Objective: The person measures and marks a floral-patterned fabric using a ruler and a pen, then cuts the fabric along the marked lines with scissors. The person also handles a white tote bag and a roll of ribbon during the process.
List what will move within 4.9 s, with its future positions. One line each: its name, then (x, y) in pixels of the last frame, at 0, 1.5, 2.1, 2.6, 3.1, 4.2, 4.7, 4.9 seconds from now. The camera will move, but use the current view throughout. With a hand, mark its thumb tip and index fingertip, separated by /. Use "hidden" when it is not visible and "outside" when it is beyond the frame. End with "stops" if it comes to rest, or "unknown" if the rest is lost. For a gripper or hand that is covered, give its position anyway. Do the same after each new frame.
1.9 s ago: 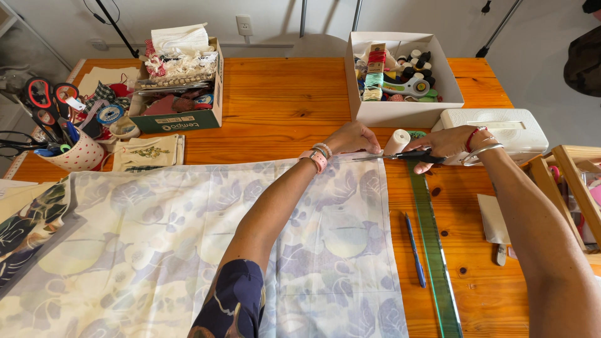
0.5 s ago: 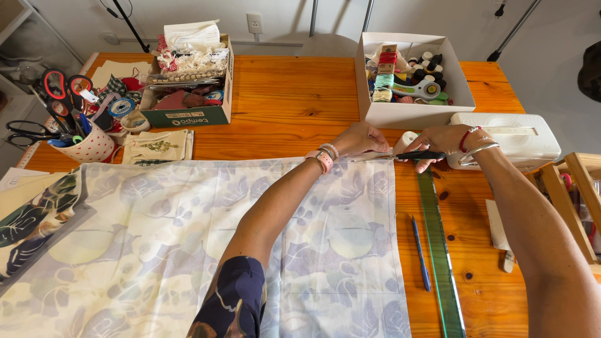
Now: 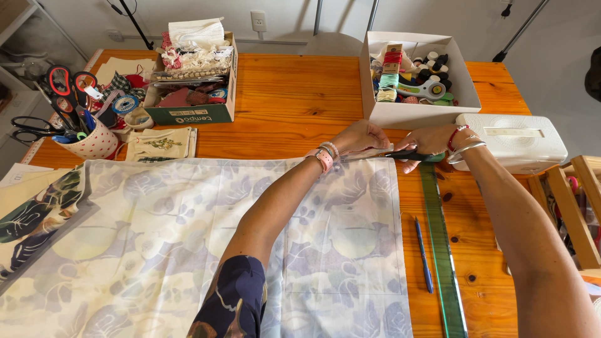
black-handled scissors: (391, 155) (366, 156) (352, 156) (355, 157) (343, 158) (327, 159) stops
floral-patterned fabric: (208, 246) (207, 251) (206, 253) (206, 254) (208, 254) (204, 256) stops
thin fabric strip: (368, 153) (361, 146) (359, 143) (359, 141) (358, 138) (361, 130) stops
left hand: (389, 147)/(389, 144) (386, 135)/(389, 134) (388, 130)/(389, 128) (391, 123)/(390, 122) (391, 121)/(391, 118) (393, 113)/(393, 112) (389, 107)/(389, 105) (390, 107)/(391, 105)
right hand: (402, 175)/(390, 157) (368, 178)/(375, 155) (363, 182)/(373, 162) (405, 240)/(407, 213) (406, 255)/(404, 224) (390, 273)/(382, 236) (319, 192)/(317, 165) (317, 191)/(315, 164)

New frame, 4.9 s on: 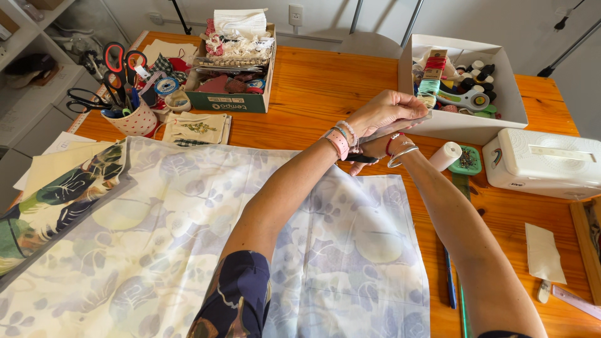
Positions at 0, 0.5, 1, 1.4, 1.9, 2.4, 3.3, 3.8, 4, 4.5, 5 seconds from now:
black-handled scissors: (349, 157) (433, 198) (502, 328) (470, 300) (466, 298) (465, 292) (459, 292) (457, 289) (457, 290) (452, 290) (447, 290)
floral-patterned fabric: (220, 241) (224, 247) (224, 247) (237, 253) (236, 258) (239, 256) (235, 256) stops
thin fabric strip: (389, 129) (328, 160) (348, 148) stops
left hand: (426, 112)/(426, 109) (402, 147)/(401, 144) (423, 287)/(431, 281) (442, 283)/(438, 279) (438, 279)/(438, 278) outside/(447, 332) (441, 321)/(439, 323) stops
right hand: (340, 189)/(339, 162) (443, 226)/(446, 205) outside (496, 337)/(476, 308) (490, 333)/(468, 310) (487, 323)/(468, 304) (480, 320)/(464, 303) (480, 318)/(465, 303) (482, 320)/(467, 305) (475, 319)/(462, 305) (469, 317)/(455, 303)

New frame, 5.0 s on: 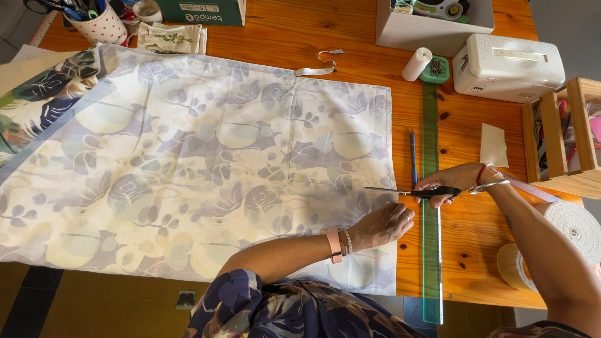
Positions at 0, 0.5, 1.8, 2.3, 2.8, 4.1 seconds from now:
black-handled scissors: (411, 192) (411, 192) (392, 190) (391, 192) (379, 191) (359, 189)
right hand: (428, 211)/(418, 205) (430, 213)/(420, 205) (411, 209)/(401, 202) (407, 211)/(397, 203) (397, 207)/(387, 200) (376, 207)/(368, 197)

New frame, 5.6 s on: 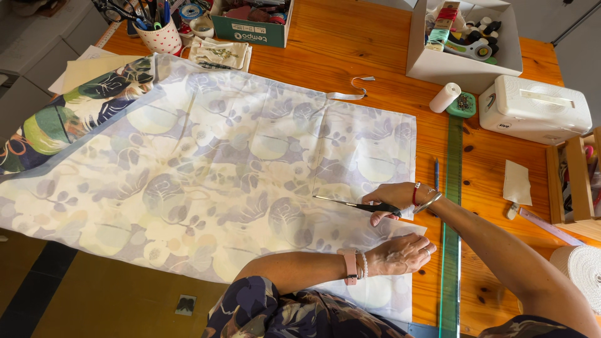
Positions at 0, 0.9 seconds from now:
black-handled scissors: (357, 206) (339, 202)
right hand: (370, 226)/(371, 215) (353, 224)/(361, 211)

